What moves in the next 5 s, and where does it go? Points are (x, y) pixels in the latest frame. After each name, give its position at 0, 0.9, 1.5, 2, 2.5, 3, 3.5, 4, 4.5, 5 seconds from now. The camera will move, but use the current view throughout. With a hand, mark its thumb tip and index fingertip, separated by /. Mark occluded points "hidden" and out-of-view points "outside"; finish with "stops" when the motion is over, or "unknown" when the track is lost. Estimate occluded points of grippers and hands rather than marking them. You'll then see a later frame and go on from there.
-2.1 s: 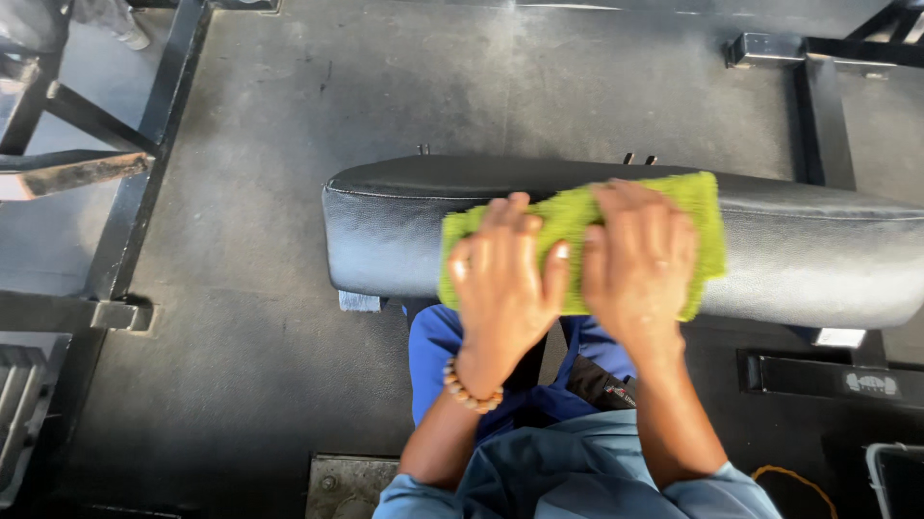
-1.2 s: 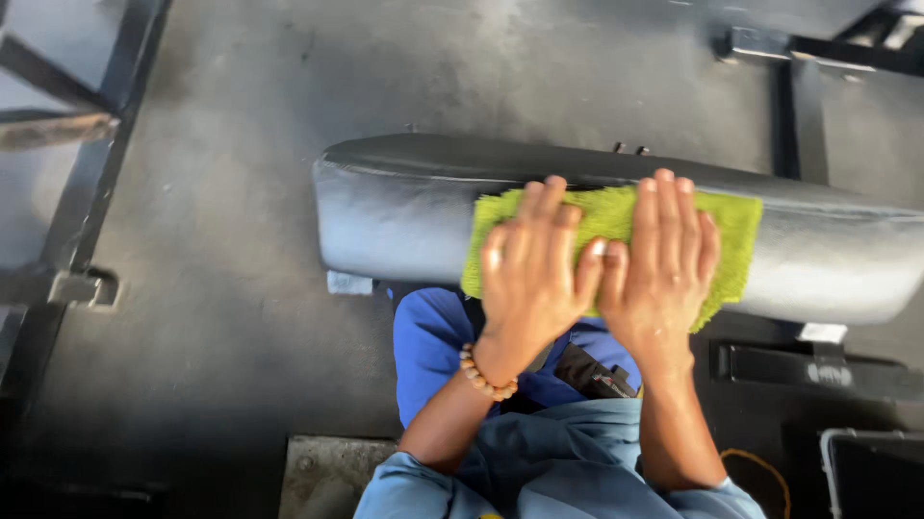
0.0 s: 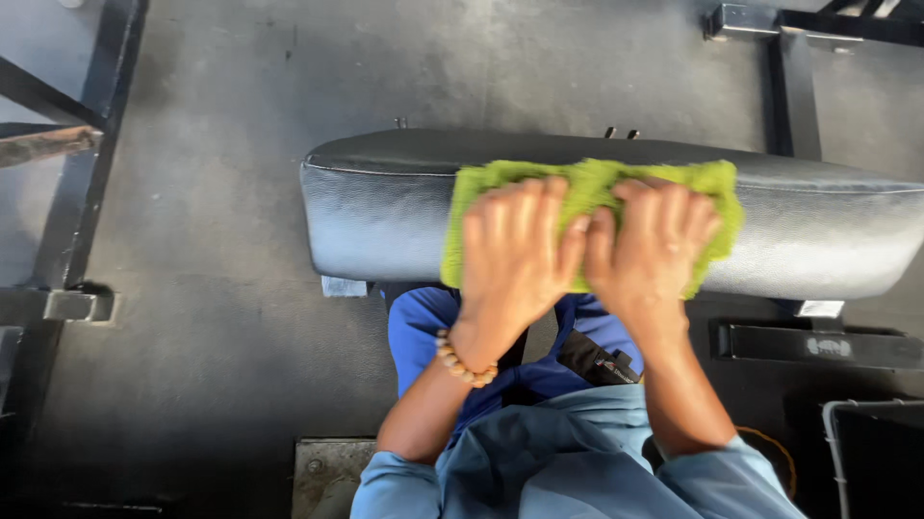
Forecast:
green cleaning cloth: (592, 226) (754, 243) (447, 225) (641, 214) (714, 208) (438, 206) (784, 239) (541, 213) (513, 217) (705, 224)
left hand: (590, 227)/(563, 184) (780, 239)/(762, 205) (420, 209)/(386, 187) (643, 204)/(620, 183) (729, 200)/(708, 169) (405, 188)/(377, 167) (780, 224)/(770, 207) (512, 215)/(499, 190) (486, 207)/(470, 186) (692, 211)/(690, 202)
right hand: (600, 215)/(621, 198) (785, 247)/(815, 245) (442, 213)/(458, 189) (663, 204)/(677, 174) (758, 218)/(765, 177) (454, 211)/(456, 165) (861, 229)/(839, 247) (575, 187)/(580, 202) (548, 209)/(550, 211) (766, 207)/(762, 224)

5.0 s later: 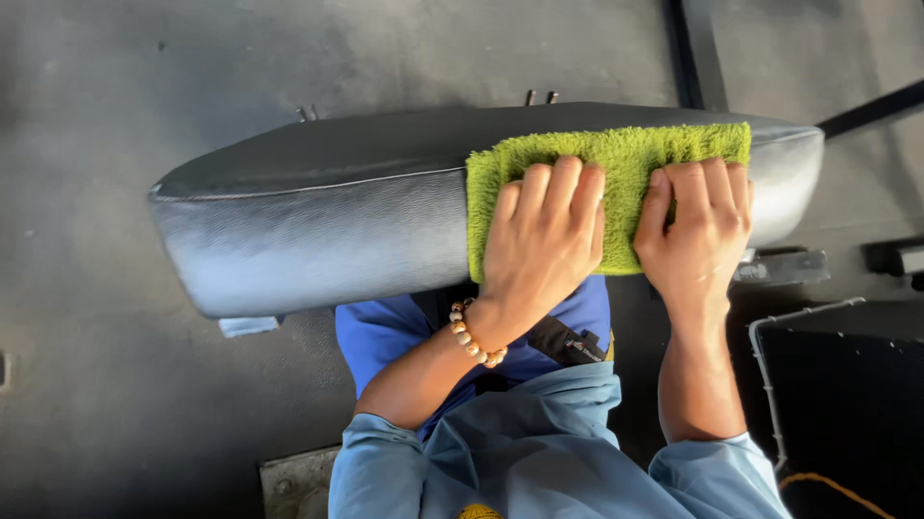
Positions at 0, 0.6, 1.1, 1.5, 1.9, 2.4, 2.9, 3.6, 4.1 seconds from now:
green cleaning cloth: (609, 202) (243, 260) (583, 211) (576, 219) (228, 277) (581, 225) (478, 234) (583, 227) (454, 235)
left hand: (592, 192)/(588, 184) (183, 272)/(186, 263) (561, 197)/(566, 218) (577, 203)/(565, 202) (149, 266)/(149, 268) (569, 209)/(559, 201) (445, 203)/(422, 198) (560, 217)/(553, 209) (410, 212)/(409, 205)
right hand: (664, 174)/(664, 191) (274, 230)/(290, 234) (647, 186)/(643, 193) (631, 191)/(632, 206) (220, 253)/(241, 254) (647, 199)/(652, 213) (514, 198)/(526, 207) (638, 198)/(640, 207) (485, 197)/(497, 200)

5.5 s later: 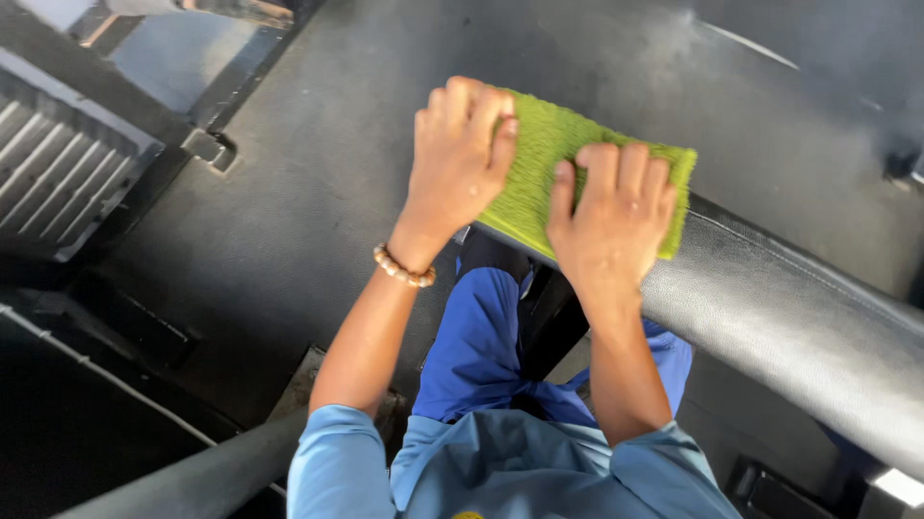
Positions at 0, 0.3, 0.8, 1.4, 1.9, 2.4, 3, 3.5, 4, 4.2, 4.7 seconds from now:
green cleaning cloth: (557, 176) (613, 213) outside (627, 201) (749, 273) outside (615, 230) (844, 342) outside (739, 286) (646, 252)
left hand: (508, 123)/(506, 117) (593, 171)/(586, 165) outside (605, 156)/(588, 141) (738, 247)/(714, 237) outside (592, 193)/(576, 170) (855, 315)/(837, 299) outside (729, 249)/(709, 228) (622, 211)/(605, 186)
right hand: (563, 167)/(585, 171) (641, 202)/(654, 206) outside (649, 194)/(667, 211) (788, 276)/(803, 284) outside (635, 218)/(662, 225) outside/(920, 351) outside (797, 281)/(802, 299) (686, 247)/(692, 251)

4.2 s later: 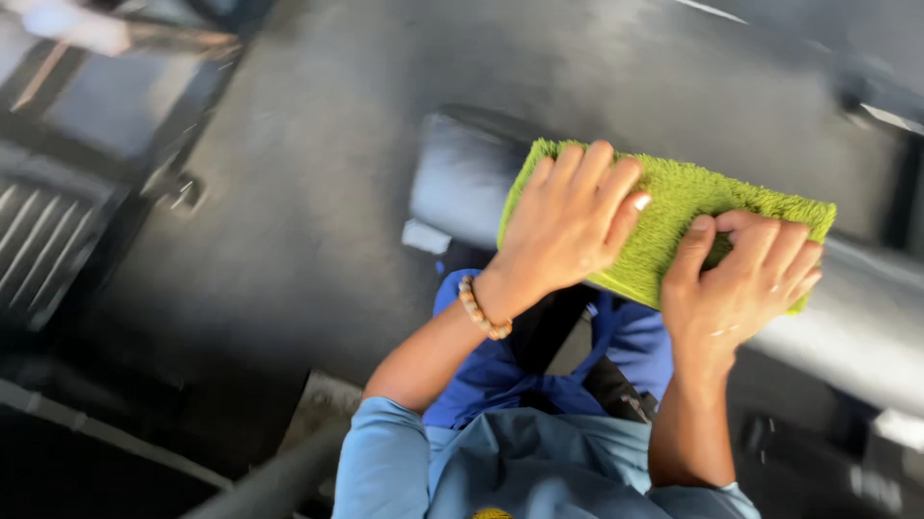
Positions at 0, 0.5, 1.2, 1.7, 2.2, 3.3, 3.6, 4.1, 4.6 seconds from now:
green cleaning cloth: (661, 231) (570, 211) outside (526, 213) (839, 344) (534, 219) (778, 336) outside (537, 261)
left hand: (643, 196)/(625, 179) (539, 175)/(522, 153) outside (479, 180)/(483, 164) (835, 334)/(840, 302) (478, 171)/(477, 167) (750, 302)/(743, 284) outside (482, 221)/(478, 207)
right hand: (712, 217)/(722, 234) (604, 201)/(611, 203) outside (540, 197)/(555, 200) (923, 364)/(910, 359) (557, 238)/(566, 214) (842, 340)/(838, 347) outside (561, 251)/(574, 268)

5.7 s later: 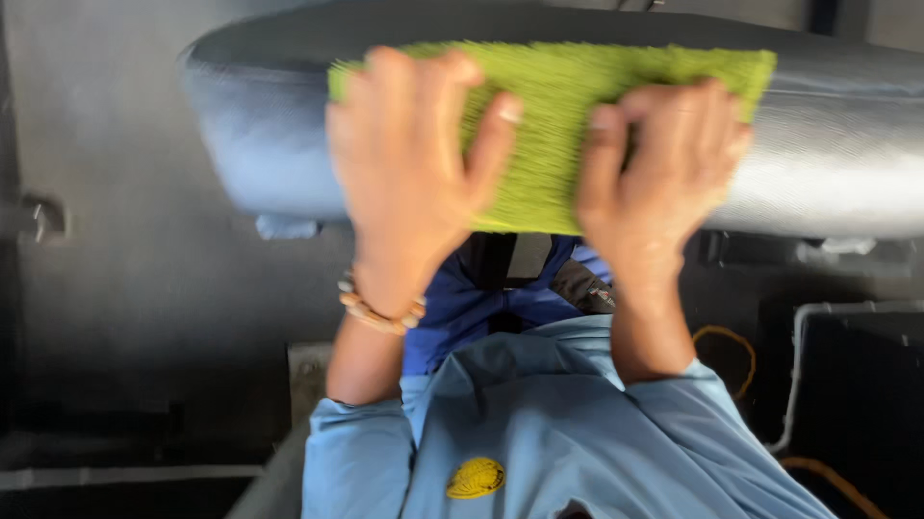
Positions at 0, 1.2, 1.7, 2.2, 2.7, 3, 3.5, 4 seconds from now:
green cleaning cloth: (546, 137) (576, 157) (730, 181) (602, 183) (548, 171) (909, 184) (335, 194) (733, 177)
left hand: (508, 102)/(470, 79) (533, 137)/(514, 57) (775, 216)/(769, 70) (601, 172)/(588, 64) (533, 145)/(491, 45) outside (304, 189)/(228, 104) (747, 194)/(754, 88)
right hand: (614, 106)/(625, 120) (602, 186)/(650, 85) (765, 179)/(829, 91) (631, 196)/(691, 87) (574, 187)/(594, 98) outside (342, 220)/(351, 122) (794, 196)/(848, 112)

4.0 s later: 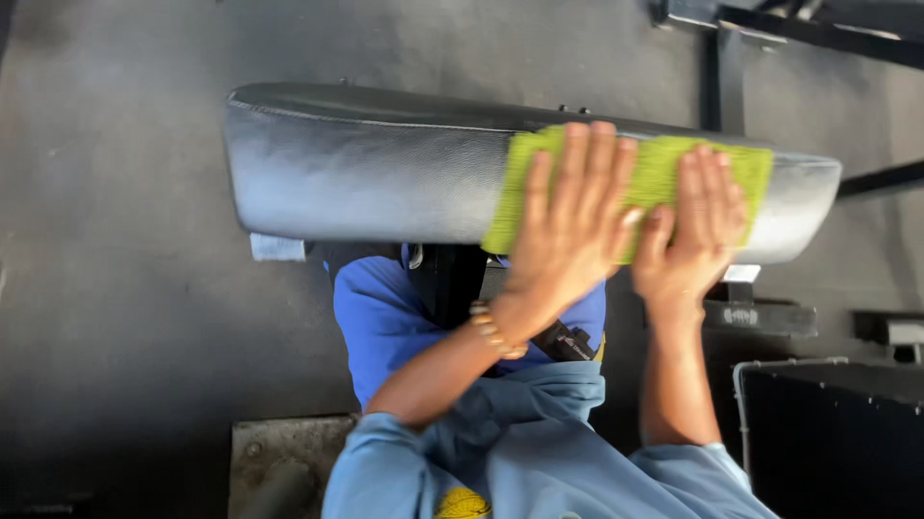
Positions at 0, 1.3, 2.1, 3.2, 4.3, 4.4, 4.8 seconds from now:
green cleaning cloth: (630, 199) (702, 198) (531, 197) (474, 211) (407, 201) (453, 198) (720, 211)
left hand: (641, 211)/(628, 141) (696, 229)/(719, 166) (521, 203)/(516, 141) (454, 214)/(437, 148) (374, 197)/(346, 134) (426, 192)/(400, 127) (733, 216)/(743, 148)
right hand: (667, 207)/(687, 156) (744, 196)/(775, 150) (536, 192)/(569, 135) (468, 222)/(497, 154) (405, 221)/(427, 148) (452, 215)/(480, 143) (718, 233)/(786, 179)

